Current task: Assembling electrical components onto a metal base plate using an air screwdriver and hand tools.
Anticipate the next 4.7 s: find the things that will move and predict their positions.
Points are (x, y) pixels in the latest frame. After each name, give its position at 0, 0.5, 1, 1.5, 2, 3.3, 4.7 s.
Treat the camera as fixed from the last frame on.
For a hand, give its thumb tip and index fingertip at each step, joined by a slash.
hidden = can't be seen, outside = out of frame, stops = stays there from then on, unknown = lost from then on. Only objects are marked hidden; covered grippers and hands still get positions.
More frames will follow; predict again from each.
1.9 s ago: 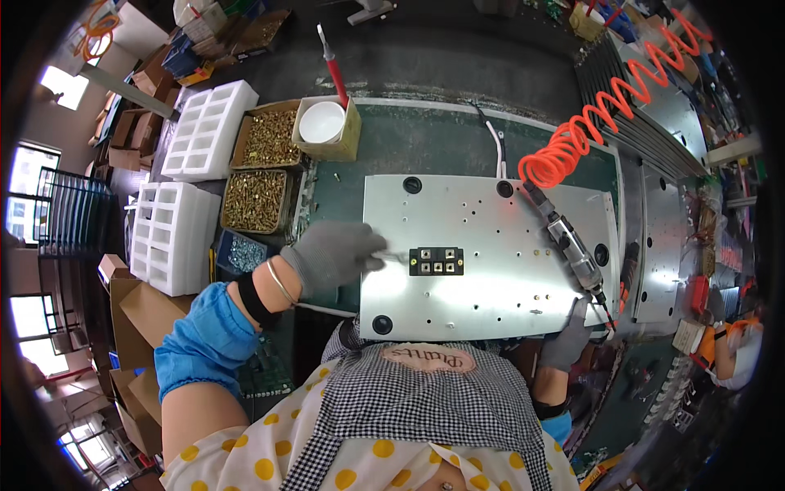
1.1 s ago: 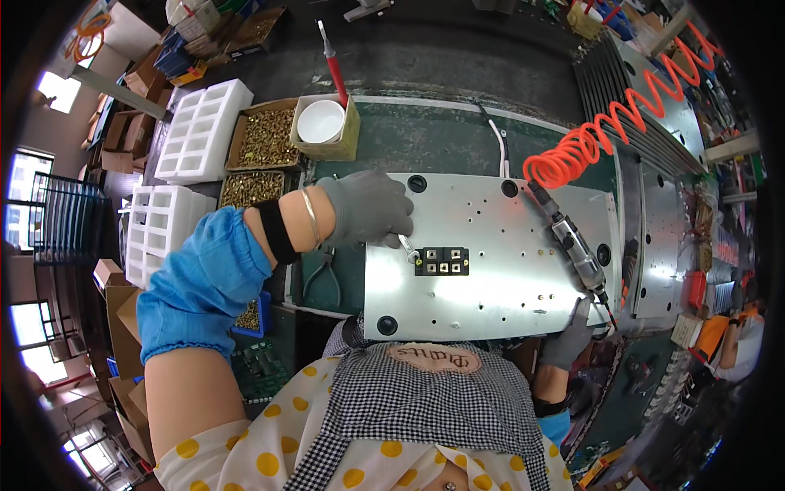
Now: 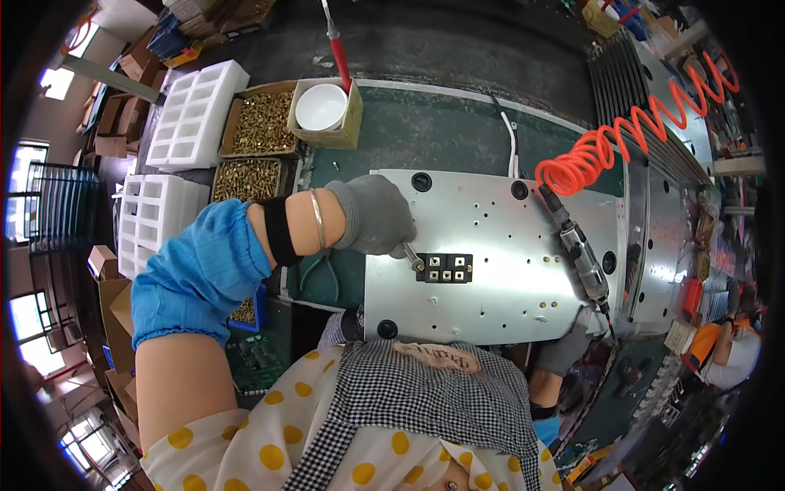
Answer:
silver open-end wrench: (410, 253) (403, 261) (404, 270) (402, 249) (409, 245) (333, 264) (327, 259)
left hand: (391, 246)/(384, 241) (388, 259)/(372, 256) (393, 275)/(379, 269) (390, 255)/(381, 244) (391, 249)/(383, 241) (318, 270)/(315, 267) (317, 266)/(312, 265)
right hand: (586, 309)/(584, 298) (576, 310)/(583, 302) (587, 310)/(589, 300) (588, 310)/(587, 298) (588, 310)/(587, 300) (577, 328)/(573, 340) (435, 298)/(439, 275)

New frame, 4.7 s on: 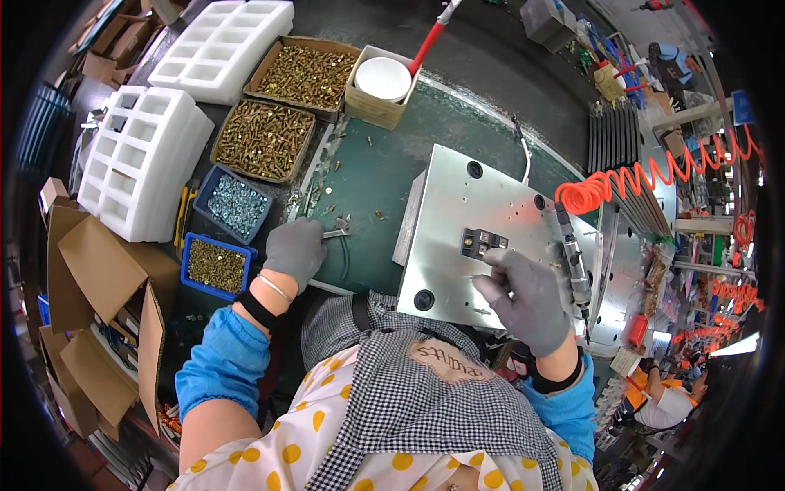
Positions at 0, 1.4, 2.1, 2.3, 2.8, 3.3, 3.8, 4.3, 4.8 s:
silver open-end wrench: (331, 234) (434, 177) (440, 175) stops
green-handled pliers: (342, 243) (505, 256) hidden hidden hidden (541, 212) hidden hidden hidden
left hand: (319, 240)/(313, 238) (442, 198)/(429, 181) (446, 200)/(434, 177) (445, 199)/(435, 179) (446, 203)/(433, 175) stops
right hand: (480, 281)/(490, 259) (532, 272)/(531, 253) (514, 256)/(518, 249) (511, 257)/(516, 253) (519, 261)/(521, 253) (574, 241)/(567, 220) (518, 266)/(516, 242) (515, 264)/(515, 248) (517, 265)/(520, 254)

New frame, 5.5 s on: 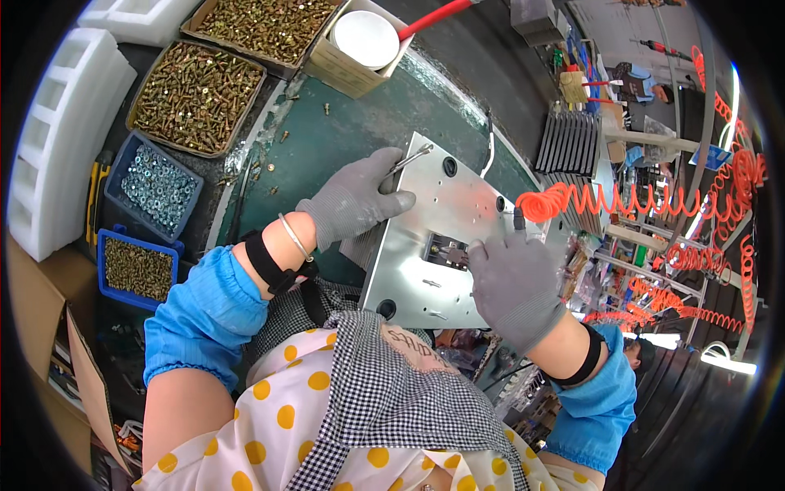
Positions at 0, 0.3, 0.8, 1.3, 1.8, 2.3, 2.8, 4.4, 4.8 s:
silver open-end wrench: (408, 161) (408, 161) (407, 162) (399, 160) (376, 142) hidden hidden hidden hidden
green-handled pliers: hidden hidden hidden (519, 233) (590, 288) (537, 284) (499, 280) stops
left hand: (408, 202)/(395, 159) (407, 202)/(395, 159) (407, 202)/(395, 160) (404, 200)/(393, 158) (379, 173)/(372, 142) (248, 155)/(250, 124) (508, 315)/(531, 298) (519, 338)/(525, 312) (464, 373)/(457, 354)
right hand: (484, 273)/(483, 251) (479, 271)/(482, 256) (476, 274)/(482, 257) (544, 262)/(540, 245) (576, 286)/(588, 274) (495, 321)/(500, 318) (526, 316)/(528, 310) (418, 350)/(413, 345) (409, 361)/(406, 359)

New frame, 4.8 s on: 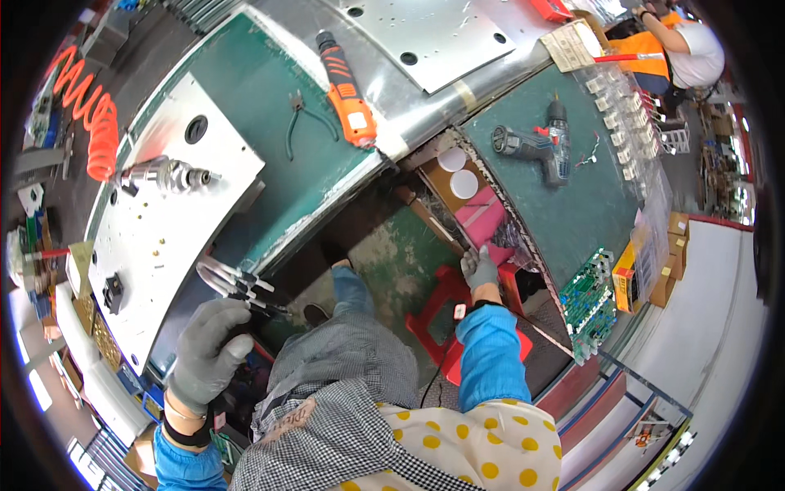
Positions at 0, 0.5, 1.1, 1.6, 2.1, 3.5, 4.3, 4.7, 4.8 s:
steel socket driver bit: hidden hidden hidden hidden hidden hidden hidden (286, 368) (312, 358)
left hand: (256, 345)/(244, 319) (310, 366)/(309, 361) (320, 395)/(322, 396) (297, 413)/(293, 419) (295, 420)/(293, 423) (295, 424)/(294, 426) (283, 406)/(280, 408) (290, 378)/(286, 372) (308, 370)/(305, 364)
right hand: (478, 247)/(473, 249) (389, 304)/(390, 292) (384, 291)/(384, 285) (388, 257)/(385, 251) (383, 262)/(381, 256) (385, 260)/(383, 254) (370, 277)/(371, 268) (352, 302)/(350, 291) (340, 324)/(336, 313)

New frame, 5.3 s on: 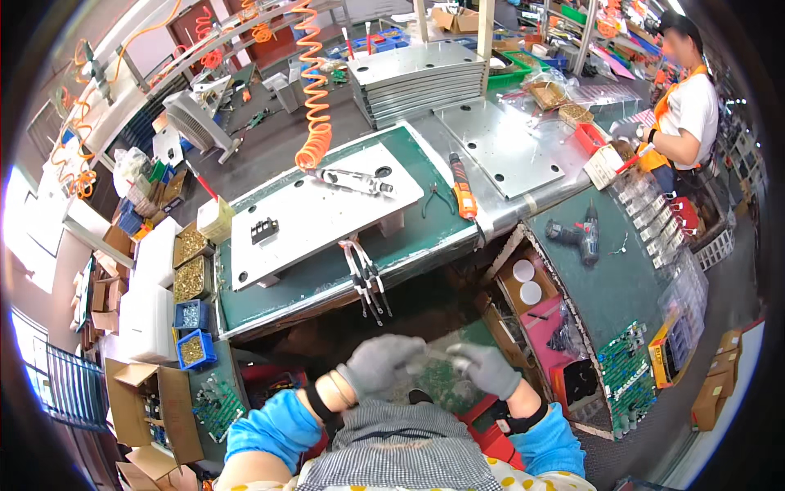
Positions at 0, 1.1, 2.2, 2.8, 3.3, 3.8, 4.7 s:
air screwdriver with orange coiled hose: (348, 180) (346, 180) (343, 171) (329, 152) (208, 174) (209, 183) (203, 185)
steel socket driver bit: (432, 352) (409, 206) hidden (379, 196) (213, 214) (219, 226) (215, 229)
left hand: (417, 364)/(419, 343) (392, 207)/(396, 200) (315, 164)/(317, 151) (225, 246)/(223, 231) (255, 261)/(247, 238) stops
right hand: (455, 361)/(450, 347) (429, 217)/(425, 207) (382, 186)/(387, 167) (339, 175)/(341, 160) (221, 190)/(221, 159) (224, 198)/(221, 171) (218, 208)/(212, 179)

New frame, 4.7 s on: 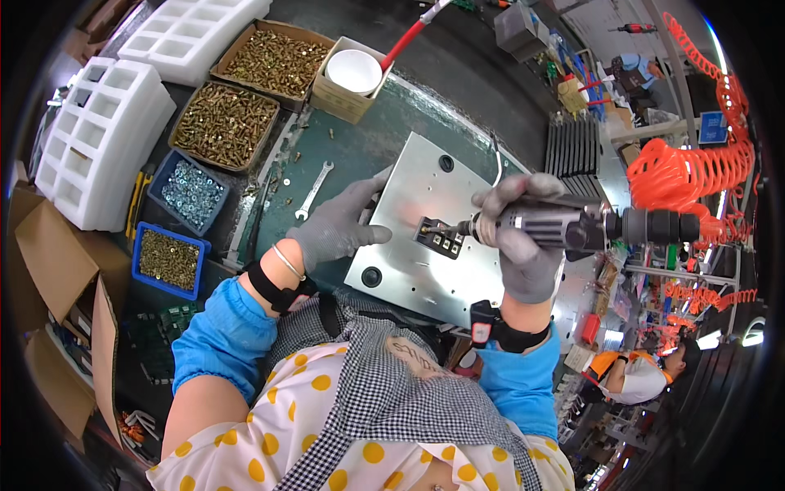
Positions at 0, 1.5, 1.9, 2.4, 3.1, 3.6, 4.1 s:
air screwdriver with orange coiled hose: (554, 227) (547, 213) (545, 221) (545, 221) (578, 282) (560, 243) (556, 228)
steel socket driver bit: (442, 228) (439, 231) (441, 233) (441, 234) (504, 261) stops
right hand: (498, 236)/(536, 182) (492, 218)/(517, 171) (482, 225)/(509, 175) (477, 226)/(503, 177) (535, 261)/(570, 237) (517, 243)/(545, 211) (512, 234)/(532, 204)

